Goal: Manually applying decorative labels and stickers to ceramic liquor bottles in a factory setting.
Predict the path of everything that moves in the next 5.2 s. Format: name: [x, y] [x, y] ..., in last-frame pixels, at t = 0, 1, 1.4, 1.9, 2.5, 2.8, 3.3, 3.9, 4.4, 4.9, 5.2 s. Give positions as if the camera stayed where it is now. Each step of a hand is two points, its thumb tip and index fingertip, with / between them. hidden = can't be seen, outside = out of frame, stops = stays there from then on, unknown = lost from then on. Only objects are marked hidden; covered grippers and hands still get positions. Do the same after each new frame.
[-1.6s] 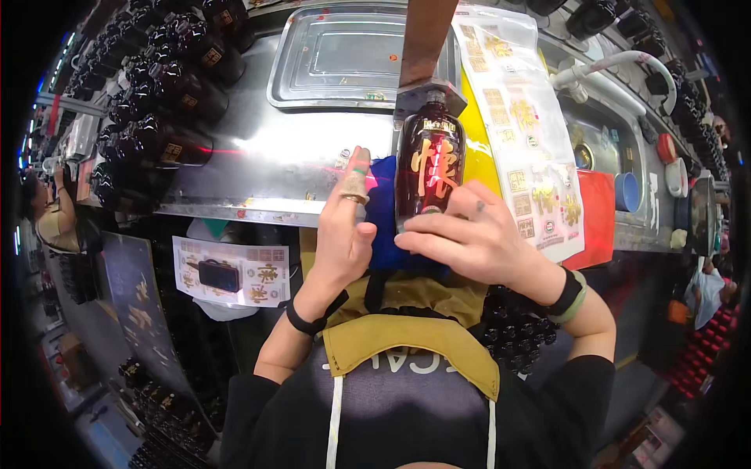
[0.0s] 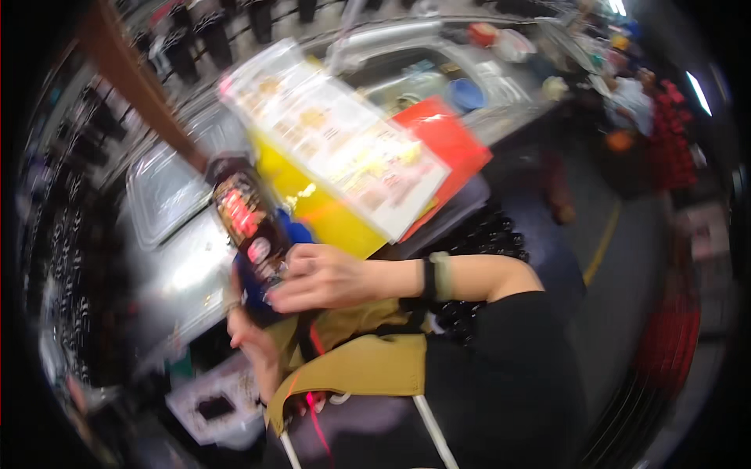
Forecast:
dark red ceramic liquor bottle: [249, 225] [261, 218] [262, 220] [261, 216] [258, 217] [259, 217] [258, 216] [252, 213] stops
dark green scraper card: hidden [313, 226] [282, 225] [286, 229] [290, 233] [297, 237] [293, 216] [290, 193] [300, 177] [275, 182] [287, 160]
left hand: [222, 343]/[236, 262] [315, 284]/[268, 261] [287, 280]/[245, 255] [284, 272]/[243, 246] [285, 278]/[243, 252] [281, 278]/[241, 250] [284, 281]/[245, 253] [283, 248]/[237, 216] [308, 236]/[267, 197] [301, 240]/[242, 215] [302, 233]/[256, 203]
right hand: [299, 297]/[282, 297] [308, 225]/[313, 204] [300, 240]/[280, 237] [307, 275]/[283, 268] [307, 241]/[296, 240] [317, 249]/[302, 251] [291, 277]/[281, 276] [281, 183]/[283, 170] [296, 164]/[296, 154] [271, 176]/[266, 162] [281, 148]/[280, 138]

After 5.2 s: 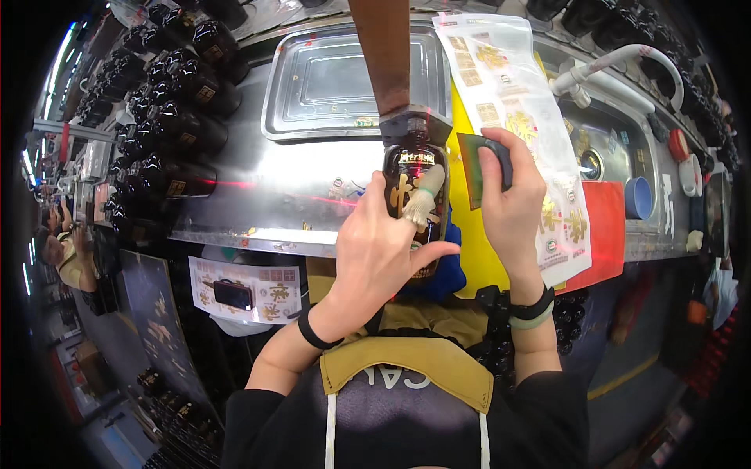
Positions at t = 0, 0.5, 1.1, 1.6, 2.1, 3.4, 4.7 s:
dark red ceramic liquor bottle: [417, 197] [418, 202] [408, 211] [412, 207] [416, 198] stops
dark green scraper card: [482, 168] [452, 174] [456, 176] [460, 178] hidden [494, 181] [467, 160]
left hand: [450, 249]/[422, 187] [445, 240]/[396, 182] [311, 243]/[352, 183] [406, 306]/[392, 211] [413, 283]/[375, 224] [446, 259]/[426, 179] [402, 162]/[402, 138]
right hand: [485, 151]/[488, 137] [453, 170]/[453, 145] [420, 180]/[404, 170] [450, 181]/[445, 167] [420, 278]/[401, 274] [499, 174]/[508, 161] [435, 156]/[436, 140]

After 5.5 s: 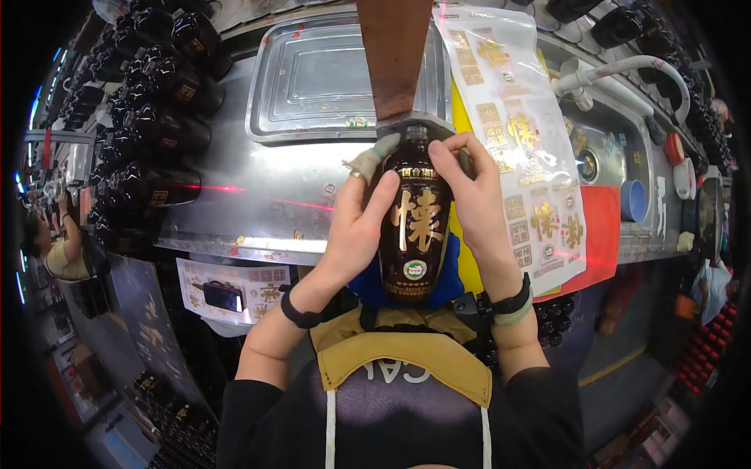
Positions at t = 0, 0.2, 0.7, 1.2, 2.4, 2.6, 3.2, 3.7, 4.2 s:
dark red ceramic liquor bottle: [414, 215] [415, 215] [415, 218] [407, 232] [415, 208] stops
dark green scraper card: [465, 164] [473, 170] [479, 135] hidden [431, 273] [414, 288] [416, 275] [417, 291] [417, 305]
left hand: [399, 174]/[401, 145] [424, 231]/[414, 169] [402, 261]/[402, 178] [314, 273]/[348, 187] [409, 265]/[360, 215] [407, 267]/[359, 215] [408, 267]/[364, 219] [391, 269]/[368, 224] [390, 273]/[368, 224]
right hand: [429, 148]/[433, 158] [454, 144]/[440, 149] [486, 133]/[489, 97] [412, 179]/[406, 159] [435, 297]/[415, 295] [437, 308]/[418, 301] [442, 285]/[425, 283] [429, 319]/[410, 322] [430, 321]/[413, 327]

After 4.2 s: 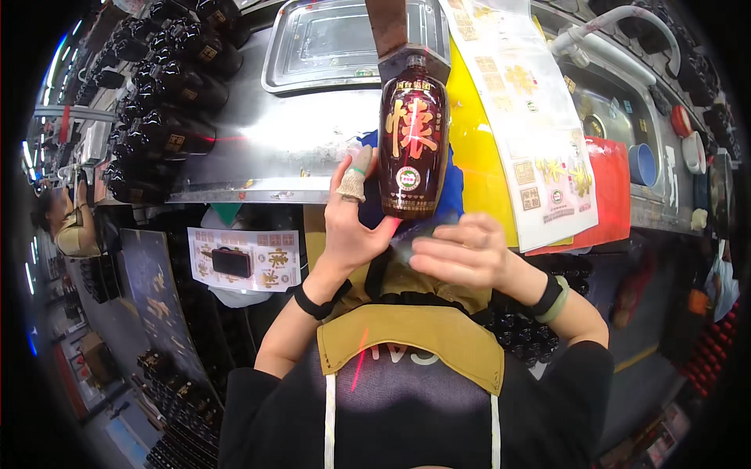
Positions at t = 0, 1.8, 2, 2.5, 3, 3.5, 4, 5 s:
dark green scraper card: [420, 236] hidden hidden [568, 91] [556, 107] [537, 131] [456, 134] [475, 143]
small square gold decal: hidden hidden hidden hidden hidden [514, 113] [426, 128] [421, 131]
left hand: [393, 211]/[370, 154] [405, 200]/[373, 144] [412, 210]/[379, 145] [407, 204]/[377, 135] [405, 208]/[385, 138] [415, 201]/[394, 141] [406, 123]/[387, 86] [387, 115]/[400, 100]
right hand: [434, 257]/[416, 258] [429, 119]/[412, 107] [422, 195]/[405, 193] [549, 90]/[560, 90] [569, 88]/[577, 90] [523, 119]/[527, 113] [436, 132]/[429, 94] [438, 126]/[451, 103]

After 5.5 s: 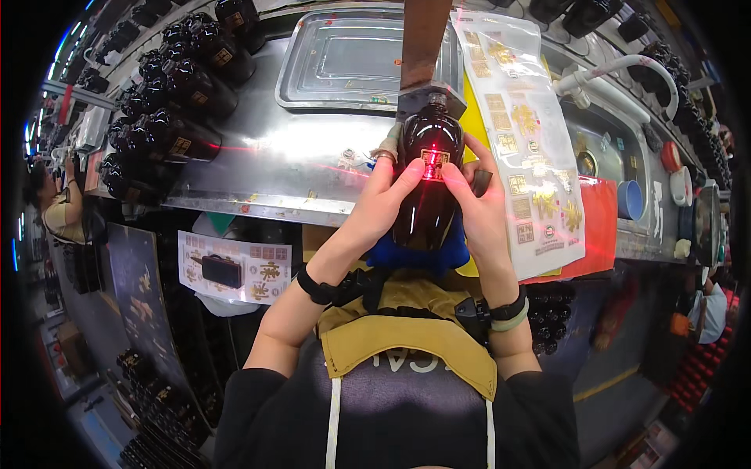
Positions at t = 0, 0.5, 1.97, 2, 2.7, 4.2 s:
dark green scraper card: [480, 182] [540, 193] [481, 185] [482, 184] [485, 187] [479, 184]
left hand: [419, 160]/[413, 128] [372, 155]/[410, 146] [421, 163]/[411, 130] [423, 164]/[413, 130] [402, 157]/[411, 139] [403, 158]/[410, 135]
right hand: [441, 169]/[462, 137] [517, 170]/[568, 141] [441, 171]/[467, 138] [441, 172]/[466, 139] [450, 171]/[466, 141] [452, 168]/[462, 141]

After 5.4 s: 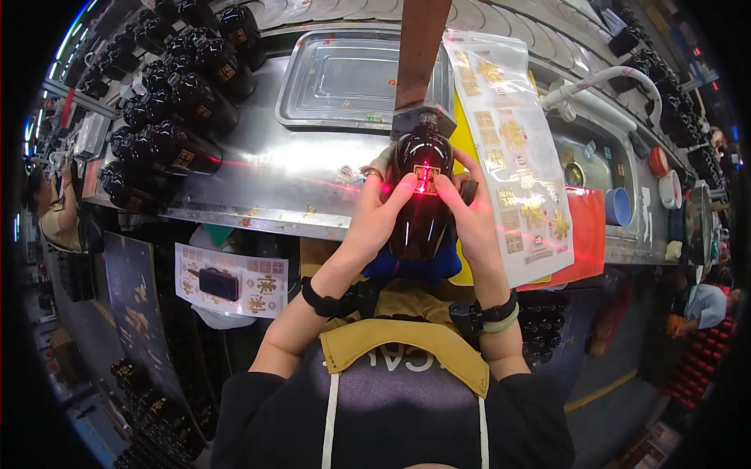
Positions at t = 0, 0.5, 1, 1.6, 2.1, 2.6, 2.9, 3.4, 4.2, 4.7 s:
dark red ceramic liquor bottle: [421, 189] [420, 185] [419, 187] [421, 187] [420, 186] [419, 187] [419, 187] [419, 187] [420, 192] [157, 204]
dark green scraper card: [467, 190] [439, 230] [440, 228] [472, 209] [438, 169] [406, 158] [435, 170] [458, 152] [497, 122] [557, 158]
small square gold decal: [426, 181] [426, 176] [426, 177] [426, 178] [425, 181] [425, 185] [425, 185] [417, 179] [404, 170] hidden
left hand: [411, 176]/[405, 148] [413, 179]/[405, 144] [413, 177]/[403, 144] [411, 179]/[395, 145] [429, 192]/[399, 149] [331, 171]/[347, 148] unknown
right hand: [435, 180]/[450, 153] [440, 212]/[443, 199] [440, 213]/[444, 201] [473, 199]/[470, 189] [451, 169]/[444, 149] [432, 181]/[416, 169] [449, 173]/[439, 166] [429, 195]/[417, 192] [501, 124]/[510, 113] [566, 161]/[575, 147]

